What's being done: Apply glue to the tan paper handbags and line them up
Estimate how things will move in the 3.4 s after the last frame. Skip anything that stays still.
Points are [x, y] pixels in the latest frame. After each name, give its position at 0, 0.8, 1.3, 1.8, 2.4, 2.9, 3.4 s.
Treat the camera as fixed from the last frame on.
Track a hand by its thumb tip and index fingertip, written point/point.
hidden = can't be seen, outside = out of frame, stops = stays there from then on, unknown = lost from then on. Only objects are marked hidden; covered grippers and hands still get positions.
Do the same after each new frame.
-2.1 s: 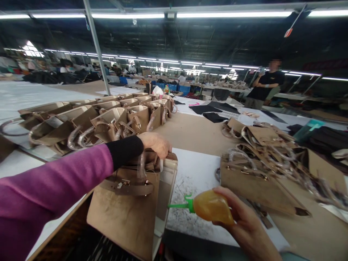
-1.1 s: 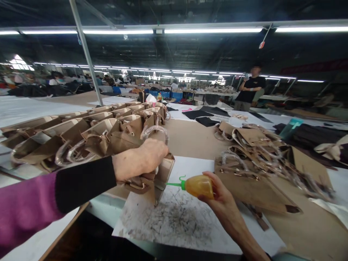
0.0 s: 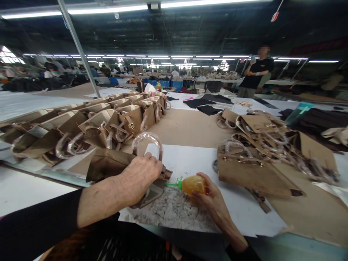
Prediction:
glue bottle with green nozzle: [193, 186] [192, 198] [191, 205] [187, 218] [186, 221] stops
tan handbag: [125, 174] [118, 187] [118, 189] [117, 187] [118, 183] stops
left hand: [138, 187]/[154, 173] [143, 189]/[148, 184] [142, 192]/[149, 186] [141, 196]/[148, 187] [142, 194]/[148, 187] [143, 193]/[148, 187] [144, 190]/[149, 186]
right hand: [193, 189]/[196, 175] [191, 201]/[195, 187] [192, 207]/[195, 197] [188, 222]/[190, 210] [187, 224]/[188, 211] [187, 221]/[186, 215] [188, 222]/[188, 215]

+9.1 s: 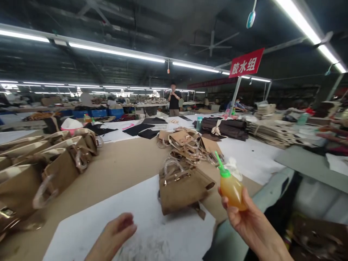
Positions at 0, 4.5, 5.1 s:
glue bottle with green nozzle: [232, 190] [217, 149] [208, 157]
left hand: [137, 217]/[132, 216] [175, 155]/[170, 157] [171, 150]/[167, 148]
right hand: [237, 192]/[227, 184] [222, 149]/[214, 149] [212, 154]/[205, 156]

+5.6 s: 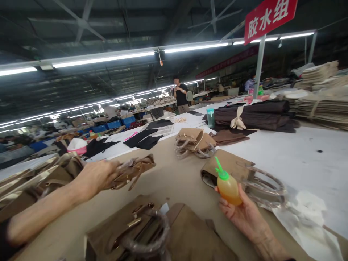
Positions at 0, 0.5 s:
glue bottle with green nozzle: [228, 188] [238, 185]
tan handbag: [154, 167] [128, 219]
right hand: [234, 186]/[221, 183] [246, 184]/[231, 182]

